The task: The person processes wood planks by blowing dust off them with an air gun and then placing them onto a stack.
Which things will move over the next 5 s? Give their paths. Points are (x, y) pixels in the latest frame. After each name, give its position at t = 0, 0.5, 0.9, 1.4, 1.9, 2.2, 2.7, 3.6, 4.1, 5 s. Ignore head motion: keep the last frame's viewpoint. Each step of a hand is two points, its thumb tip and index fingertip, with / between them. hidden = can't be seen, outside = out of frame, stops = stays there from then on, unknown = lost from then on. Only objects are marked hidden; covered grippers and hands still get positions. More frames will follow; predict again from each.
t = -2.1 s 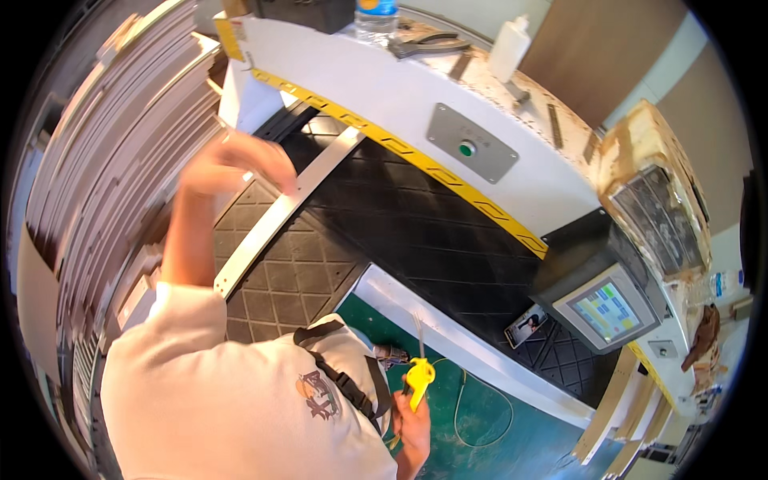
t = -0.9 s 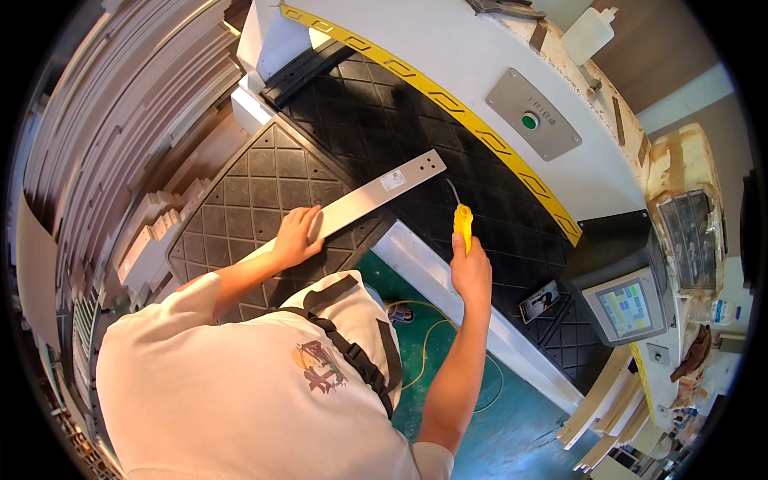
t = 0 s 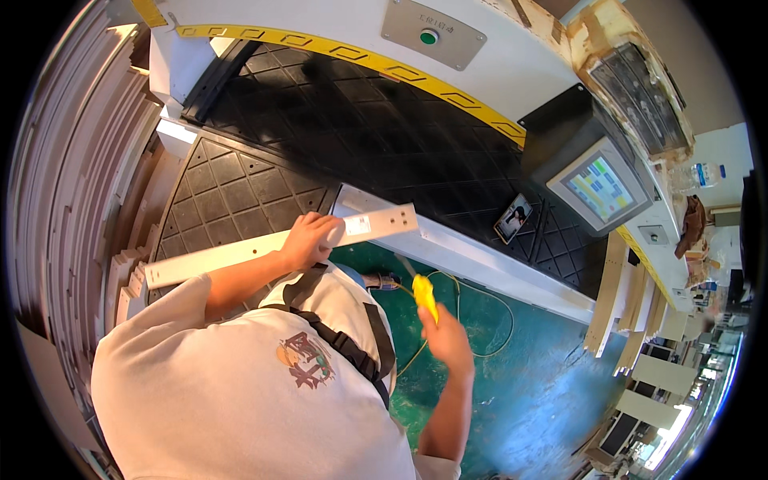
yellow air blow gun: (424, 294) (430, 384) (389, 400) (392, 369) (400, 296) (401, 279) (395, 188) (415, 161) (369, 277) (395, 301)
narrow drilled wood plank: (282, 246) (332, 264) (287, 203) (232, 175) (251, 163) (242, 157) (241, 160) (243, 157) (245, 149) (256, 128)
left hand: (325, 248)/(339, 222) (344, 289)/(374, 283) (281, 222)/(297, 225) (234, 225)/(219, 213) (250, 208)/(234, 194) (238, 203)/(224, 188) (237, 203)/(224, 188) (238, 204)/(224, 191) (235, 197)/(221, 185) (258, 146)/(245, 132)
right hand: (429, 306)/(433, 315) (420, 399)/(420, 396) (378, 410)/(374, 408) (386, 383)/(383, 382) (388, 319)/(389, 314) (384, 307)/(392, 298) (384, 245)/(386, 202) (383, 222)/(402, 174) (387, 291)/(357, 292) (402, 321)/(389, 331)

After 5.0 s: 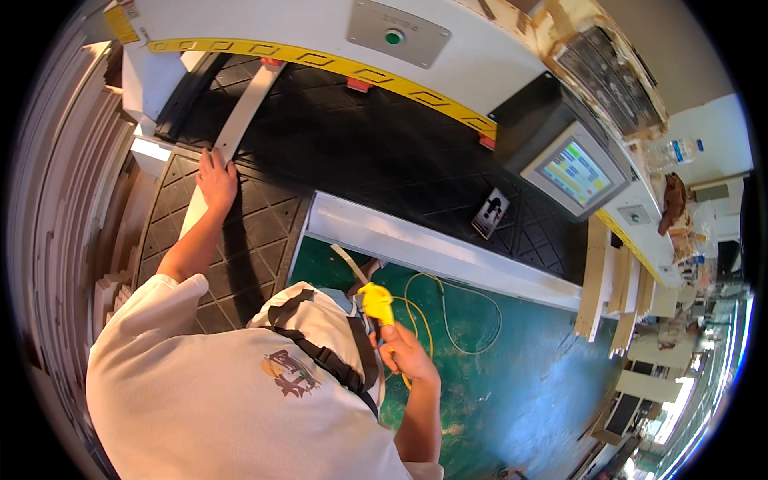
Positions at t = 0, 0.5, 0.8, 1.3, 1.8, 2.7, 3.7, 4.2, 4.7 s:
yellow air blow gun: (377, 305) (383, 279) (398, 292) (355, 294) (354, 296) (359, 296) (404, 333) (419, 341) (438, 346)
right hand: (386, 324)/(374, 335) (395, 295)/(361, 289) (411, 305)/(373, 303) (370, 303)/(347, 320) (368, 305)/(347, 320) (369, 308)/(351, 319) (426, 344)/(415, 349) (417, 367)/(401, 370) (450, 361)/(432, 358)

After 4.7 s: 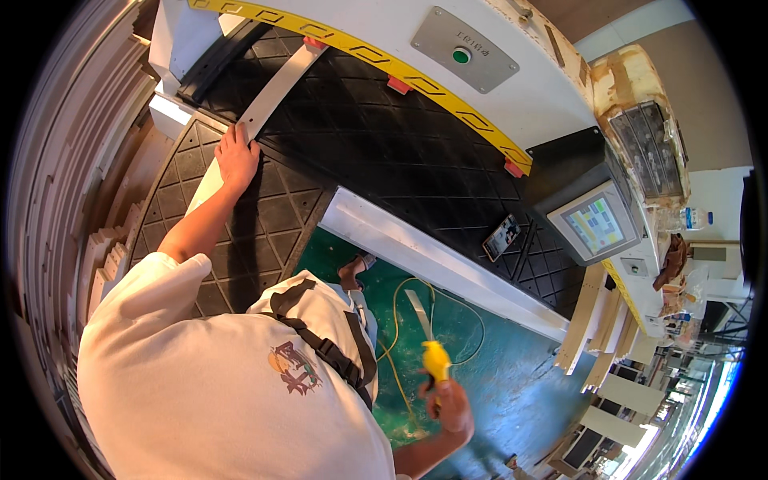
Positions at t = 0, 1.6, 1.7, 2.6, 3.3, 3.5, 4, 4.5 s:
yellow air blow gun: (436, 361) (427, 166) (427, 168) (405, 224) (410, 273) (416, 291) (392, 304) (385, 334)
narrow drilled wood plank: (247, 126) (268, 214) (268, 214) (269, 206) (267, 216) (278, 217) (120, 171) (357, 144)
left hand: (252, 141)/(240, 123) (255, 243)/(250, 212) (255, 243)/(251, 211) (249, 193)/(266, 220) (254, 250)/(263, 226) (215, 282)/(242, 263) (46, 132)/(135, 33) (342, 134)/(343, 130)
right hand: (445, 377)/(427, 371) (435, 172)/(428, 200) (435, 172)/(428, 201) (417, 247)/(404, 262) (407, 292)/(399, 284) (414, 306)/(405, 300) (386, 318)/(378, 314) (375, 342)/(369, 342)

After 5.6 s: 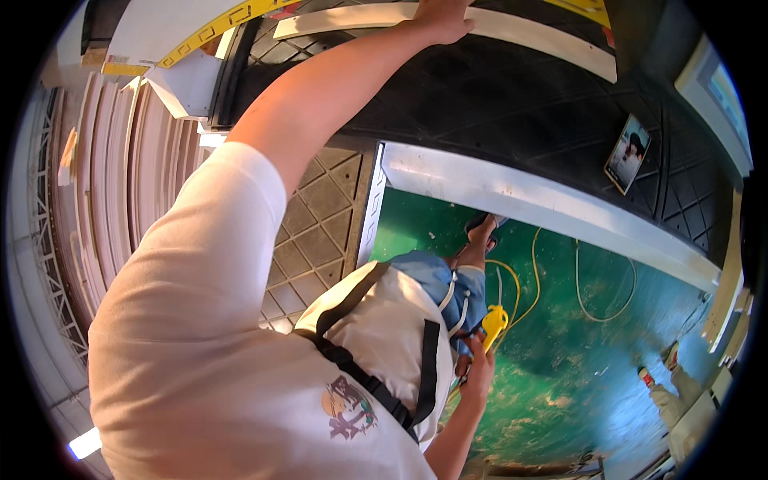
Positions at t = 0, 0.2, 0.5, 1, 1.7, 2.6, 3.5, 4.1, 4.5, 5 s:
yellow air blow gun: (493, 324) (496, 336) (490, 330) (498, 323) (496, 294) outside (399, 375) (275, 388) (270, 382) (262, 353)
narrow drilled wood plank: (456, 20) (453, 20) (435, 28) outside hidden hidden outside outside outside hidden
left hand: (463, 17)/outside (454, 27)/(457, 8) (468, 51)/(457, 23) (489, 13)/outside outside (331, 258)/(315, 234) (295, 335)/(292, 327) (281, 402)/(291, 395) (299, 405)/(303, 401) (303, 371)/(309, 371)
right hand: (477, 338)/(476, 329) (476, 349)/(475, 341) (473, 346)/(473, 337) (481, 339)/(480, 334) (476, 315)/(475, 310) (339, 69)/(359, 24) (400, 385)/(408, 371) (275, 397)/(292, 389) (276, 395)/(283, 386) (273, 369)/(274, 358)

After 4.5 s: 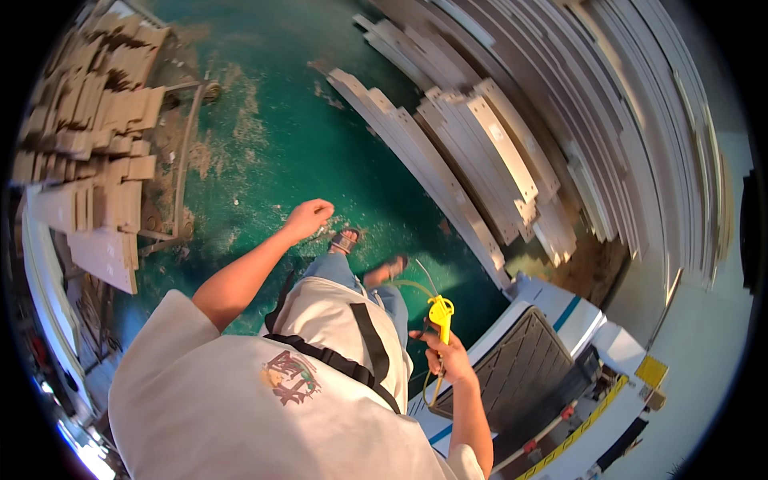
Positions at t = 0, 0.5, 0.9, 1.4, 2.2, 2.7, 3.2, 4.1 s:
yellow air blow gun: (440, 316) (469, 311) (502, 252) (356, 200) hidden hidden hidden (40, 133)
left hand: (332, 210)/(333, 211) (369, 213)/(363, 215) (389, 193)/(386, 197) (245, 141)/(247, 148) unknown
right hand: (430, 342)/(425, 328) (445, 308)/(449, 297) (484, 265)/(477, 264) (332, 146)/(333, 144) unknown

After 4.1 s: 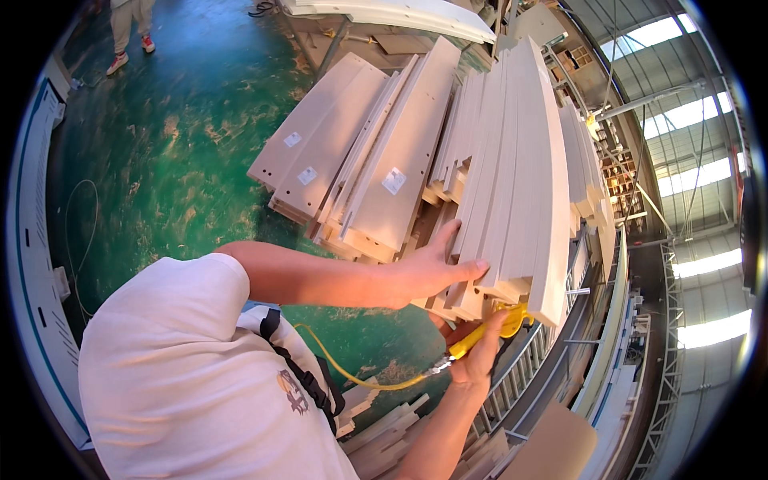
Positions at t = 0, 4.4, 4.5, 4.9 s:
yellow air blow gun: (502, 324) hidden hidden outside
bundle of wood planks: (516, 186) outside outside outside
left hand: (489, 266)/(460, 227) outside/(178, 479) outside outside

